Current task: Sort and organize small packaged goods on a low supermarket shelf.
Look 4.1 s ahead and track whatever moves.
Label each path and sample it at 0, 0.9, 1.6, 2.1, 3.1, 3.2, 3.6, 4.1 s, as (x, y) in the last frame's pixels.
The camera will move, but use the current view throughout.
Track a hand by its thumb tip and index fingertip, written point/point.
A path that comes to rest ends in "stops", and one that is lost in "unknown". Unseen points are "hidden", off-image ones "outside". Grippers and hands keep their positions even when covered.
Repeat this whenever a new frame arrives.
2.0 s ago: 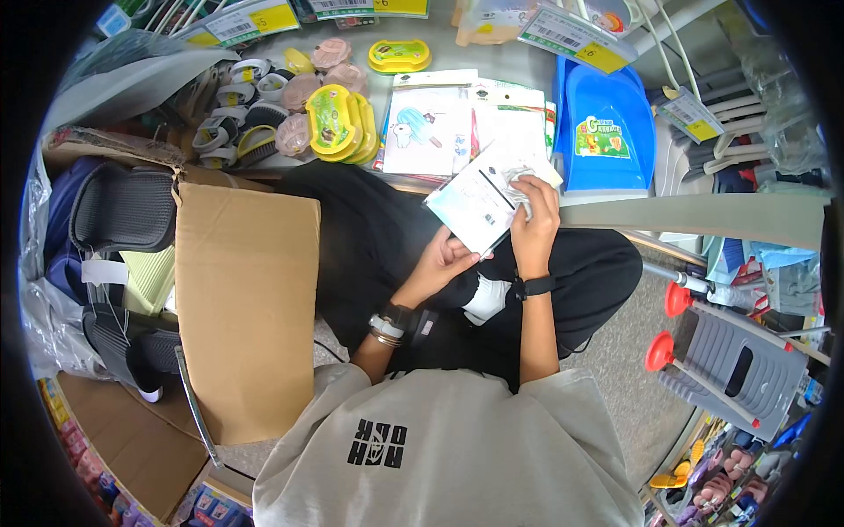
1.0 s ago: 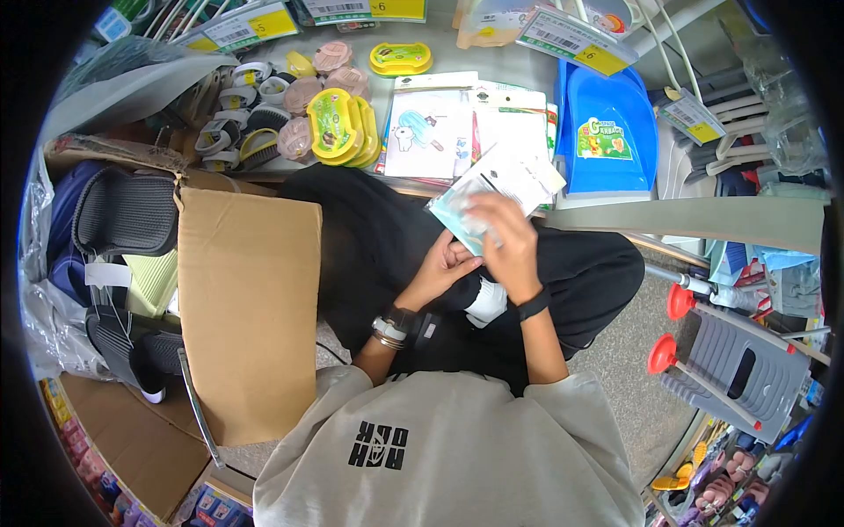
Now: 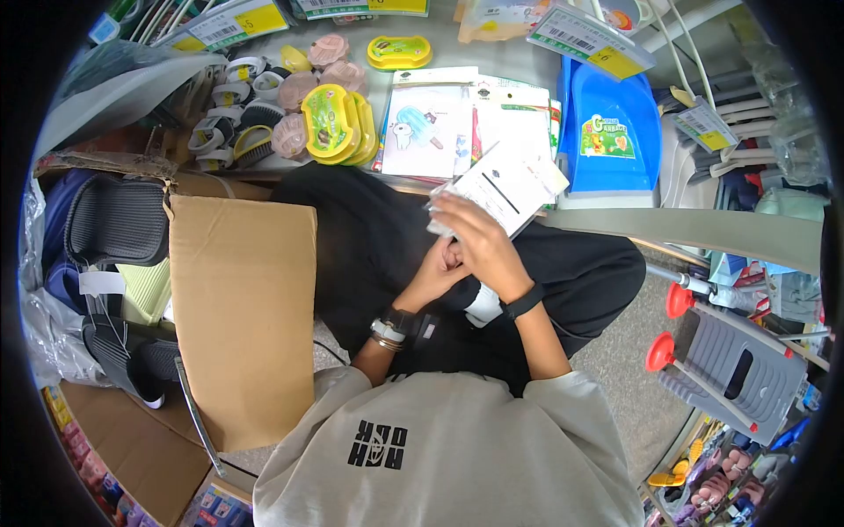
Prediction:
crumpled white wiping cloth: (439, 215) (485, 200) (532, 225) (597, 276) (602, 272) stops
white and teal flat packet: (498, 190) (506, 198) (516, 209) (539, 218) (586, 169) (580, 166) (599, 173) (599, 173)
left hand: (474, 264)/(471, 232) (482, 263)/(481, 227) (483, 258)/(481, 223) (481, 237)/(479, 220) (518, 215)/(540, 202) (520, 210)/(541, 196) (497, 182)/(505, 147) (465, 179)/(466, 144)
right hand: (462, 236)/(440, 214) (497, 221)/(479, 196) (535, 246)/(529, 218) (599, 272)/(600, 264) (605, 274)/(614, 265) (606, 274)/(615, 266) unknown

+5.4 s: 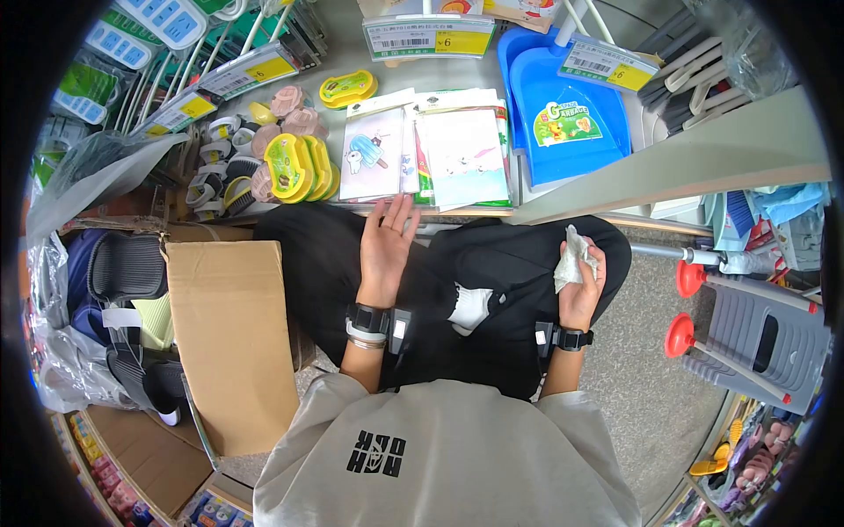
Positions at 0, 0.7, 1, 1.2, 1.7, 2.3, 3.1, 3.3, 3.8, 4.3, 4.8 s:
crumpled white wiping cloth: (574, 260) (573, 259) (572, 259) (572, 259) (518, 255) (449, 211) (430, 245) (470, 213) (421, 268) (462, 210) (479, 177)
flat packet with blue unicorn print: (374, 149) (364, 147) (429, 161) (451, 192) (446, 199) stops
left hand: (377, 205)/(388, 198) (366, 183)/(379, 182) (433, 219)/(440, 218) (446, 235)/(450, 237) (427, 243)/(435, 240) (429, 250)/(433, 237) (413, 244)/(432, 238) (401, 238)/(436, 242) (404, 240)/(428, 249) (426, 246)/(439, 244) (425, 246)/(438, 246)
right hand: (580, 259)/(587, 248) (579, 258)/(585, 247) (578, 258)/(584, 247) (577, 257)/(583, 246) (523, 261)/(517, 258) (473, 228)/(444, 213) (452, 256)/(427, 238) (481, 230)/(460, 203) (441, 282)/(416, 272) (472, 224)/(453, 203) (488, 193)/(468, 168)

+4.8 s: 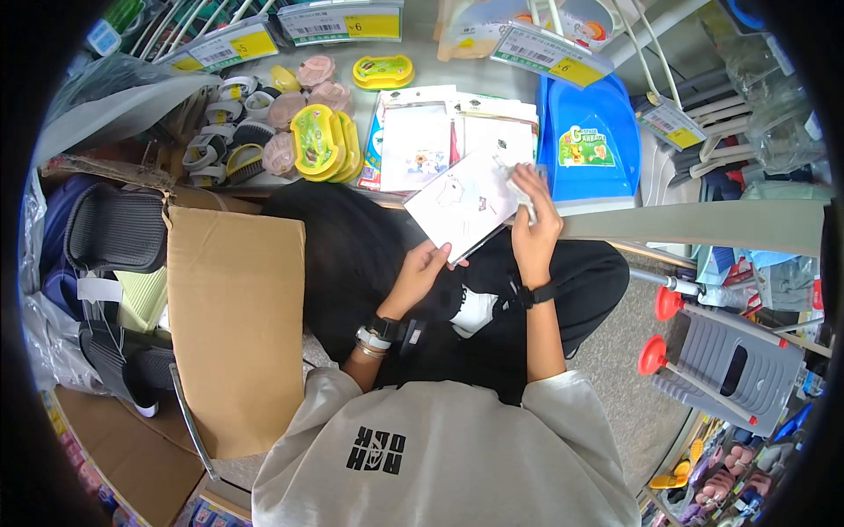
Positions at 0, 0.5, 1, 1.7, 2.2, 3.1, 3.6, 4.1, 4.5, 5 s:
crumpled white wiping cloth: (520, 188) (416, 247) (446, 177) (487, 168) (467, 248) (499, 239) (497, 236) (497, 236) (487, 283) (526, 275)
flat packet with blue unicorn print: (468, 204) (470, 199) (467, 206) (466, 208) (469, 202) (473, 203) (472, 202) (471, 203) (471, 205) (486, 169)
left hand: (448, 246)/(459, 248) (442, 254)/(445, 242) (448, 249)/(458, 251) (452, 250)/(457, 255) (449, 250)/(456, 250) (450, 246)/(460, 243) (450, 242)/(461, 241) (452, 246)/(461, 242) (452, 247)/(458, 244) (479, 212)/(493, 215)
right hand: (523, 205)/(512, 178) (441, 262)/(414, 244) (466, 205)/(441, 177) (506, 195)/(485, 169) (493, 259)/(471, 242) (509, 252)/(492, 240) (506, 248)/(490, 238) (505, 249)/(491, 228) (490, 287)/(475, 273) (535, 267)/(532, 241)

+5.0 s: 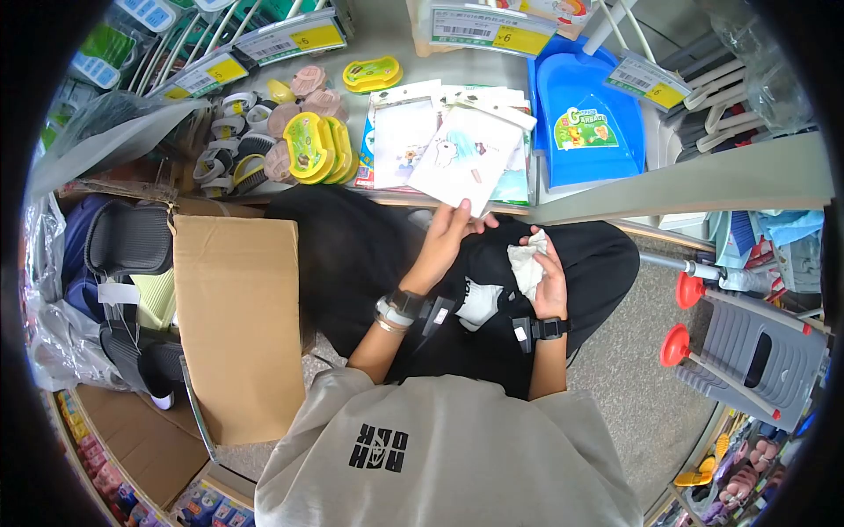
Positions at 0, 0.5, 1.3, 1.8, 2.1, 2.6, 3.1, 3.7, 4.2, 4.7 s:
crumpled white wiping cloth: (526, 263) (523, 263) (521, 261) (520, 259) (520, 259) (516, 252) (470, 161) (463, 179) (448, 231) (443, 235)
flat packet with blue unicorn print: (470, 157) (486, 133) stops
white flat packet with small cartoon print: (402, 136) (402, 136) (402, 136) (398, 131) (386, 141) (447, 183) (439, 182) (449, 189) (469, 186) (468, 186)
left hand: (466, 201)/(484, 203) (446, 201)/(463, 208) (417, 192)/(434, 186) (408, 156)/(431, 165) (406, 171)/(427, 179) (451, 230)/(459, 250) (421, 216)/(440, 216) (434, 226)/(450, 226) (430, 227)/(452, 234) (419, 224)/(454, 229)
right hand: (535, 255)/(531, 229) (532, 254)/(528, 227) (530, 251)/(525, 226) (530, 251)/(525, 227) (529, 250)/(524, 227) (527, 241)/(521, 227) (484, 189)/(471, 169) (475, 207)/(462, 183) (458, 245)/(441, 230) (455, 256)/(438, 239)

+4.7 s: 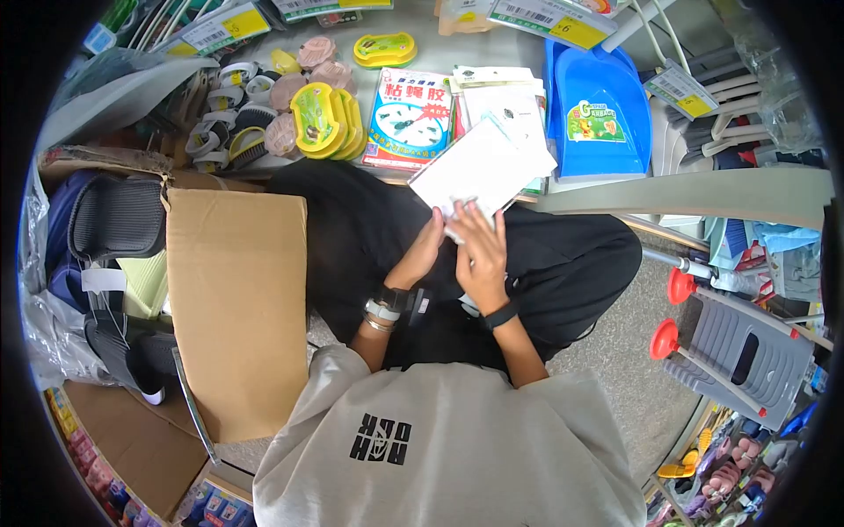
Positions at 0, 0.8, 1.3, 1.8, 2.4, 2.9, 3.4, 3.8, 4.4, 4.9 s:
crumpled white wiping cloth: (458, 219) (453, 227) (502, 146) (474, 185) (415, 211) (494, 233) (451, 247) (455, 239) (460, 230) (529, 193)
white flat packet with small cartoon print: (480, 170) (477, 172) (470, 180) (473, 178) (476, 176) (490, 185) (483, 178) (461, 174) stops
left hand: (431, 206)/(465, 213) (427, 210)/(458, 206) (460, 219)/(468, 213) (460, 224)/(466, 221) (460, 231)/(460, 212) (472, 237)/(475, 209) (438, 214)/(459, 186) (435, 206)/(393, 162) (407, 201)/(413, 182) (410, 199)/(421, 187)
right hand: (468, 240)/(452, 223) (466, 249)/(449, 233) (508, 165)/(498, 139) (486, 196)/(468, 177) (438, 230)/(408, 212) (494, 236)/(488, 215) (476, 234)/(498, 205) (429, 247)/(448, 207) (460, 225)/(470, 210) (528, 205)/(538, 189)

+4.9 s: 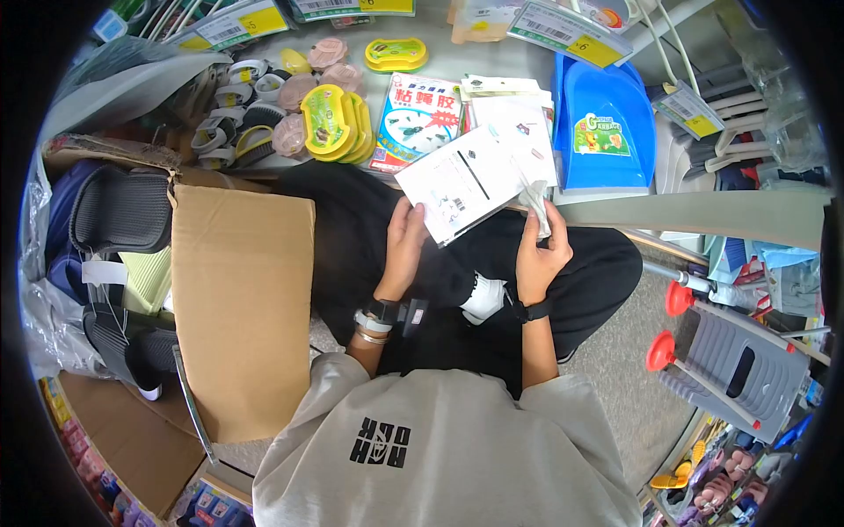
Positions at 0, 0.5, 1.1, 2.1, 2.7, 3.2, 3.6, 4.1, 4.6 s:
crumpled white wiping cloth: (535, 204) (501, 194) (516, 187) (457, 152) (454, 259) (457, 274) (470, 270) (466, 268) (466, 239)
white flat packet with small cartoon print: (464, 182) (463, 181) (464, 179) (463, 184) (478, 187) (467, 156) (518, 142) stops
left hand: (417, 206)/(428, 194) (419, 207)/(428, 192) (426, 204)/(431, 193) (405, 204)/(429, 189) (428, 211)/(437, 198) (409, 194)/(403, 165) (515, 214)/(530, 198) (514, 198)/(532, 176) (471, 244)/(478, 210)
right hand: (533, 216)/(544, 201) (506, 220)/(504, 194) (521, 202)/(521, 183) (474, 182)/(457, 152) (467, 253)/(460, 242) (470, 262)/(460, 260) (477, 256)/(465, 253) (476, 257)/(466, 253) (477, 239)/(468, 223)

